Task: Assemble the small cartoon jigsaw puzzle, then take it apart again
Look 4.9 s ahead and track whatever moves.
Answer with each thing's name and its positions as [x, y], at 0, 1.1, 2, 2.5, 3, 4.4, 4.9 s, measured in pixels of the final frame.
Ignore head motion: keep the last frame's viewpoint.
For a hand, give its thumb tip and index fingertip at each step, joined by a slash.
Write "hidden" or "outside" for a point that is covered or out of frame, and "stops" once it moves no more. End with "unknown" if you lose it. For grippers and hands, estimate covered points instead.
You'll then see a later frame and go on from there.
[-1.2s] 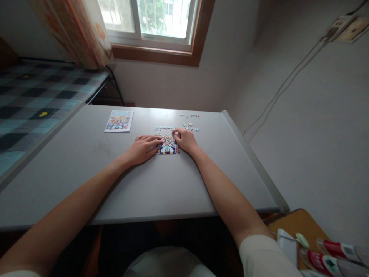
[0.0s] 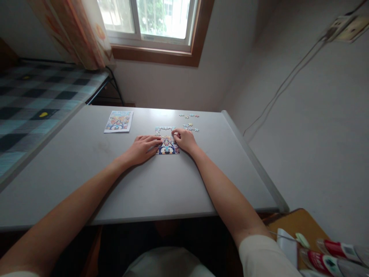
right hand: [175, 136]/[171, 134] [176, 136]/[172, 135] [204, 122]/[201, 119] [210, 122]/[207, 118] [205, 126]/[202, 124] [201, 123]/[199, 120] [198, 117]/[198, 117]

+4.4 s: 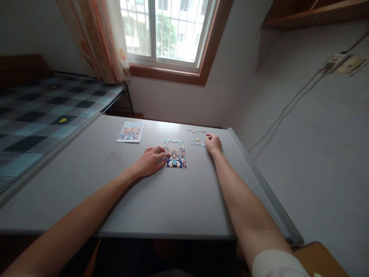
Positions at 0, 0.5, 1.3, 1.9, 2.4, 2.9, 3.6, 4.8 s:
small reddish jigsaw piece: [204, 132] [205, 132] [204, 130] [203, 135] [179, 140] [175, 147] stops
right hand: [208, 139]/[206, 136] [205, 133]/[204, 133] [205, 131]/[205, 128] [203, 136]/[204, 136] [180, 140]/[178, 139] [176, 147]/[173, 147] [178, 147]/[173, 147] [186, 153]/[182, 152]

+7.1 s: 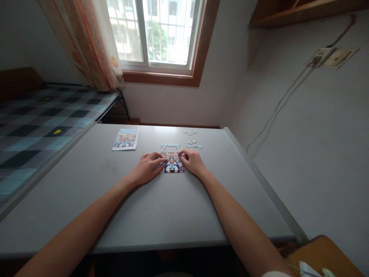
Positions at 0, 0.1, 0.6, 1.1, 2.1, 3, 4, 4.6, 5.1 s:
small orange and white jigsaw piece: [190, 135] [190, 135] [190, 135] [190, 135] [190, 135] [190, 135] [191, 135] [190, 135] [182, 143]
right hand: [182, 157]/[178, 156] [182, 157]/[178, 156] [182, 157]/[178, 156] [182, 157]/[178, 156] [182, 157]/[178, 156] [182, 157]/[178, 156] [192, 136]/[192, 134] [190, 137]/[191, 135] [181, 143]/[182, 142]

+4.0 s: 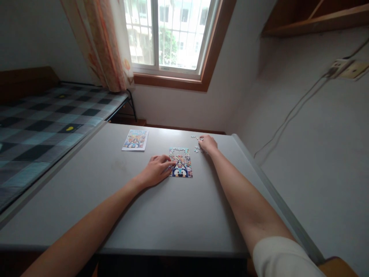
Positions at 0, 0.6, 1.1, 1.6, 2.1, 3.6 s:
small orange and white jigsaw piece: [199, 139] [198, 140] [191, 147] [189, 151] [186, 155] [186, 154]
right hand: [200, 141]/[199, 138] [198, 141]/[199, 139] [190, 148]/[191, 146] [189, 152]/[188, 150] [187, 155]/[184, 154] [188, 155]/[184, 155]

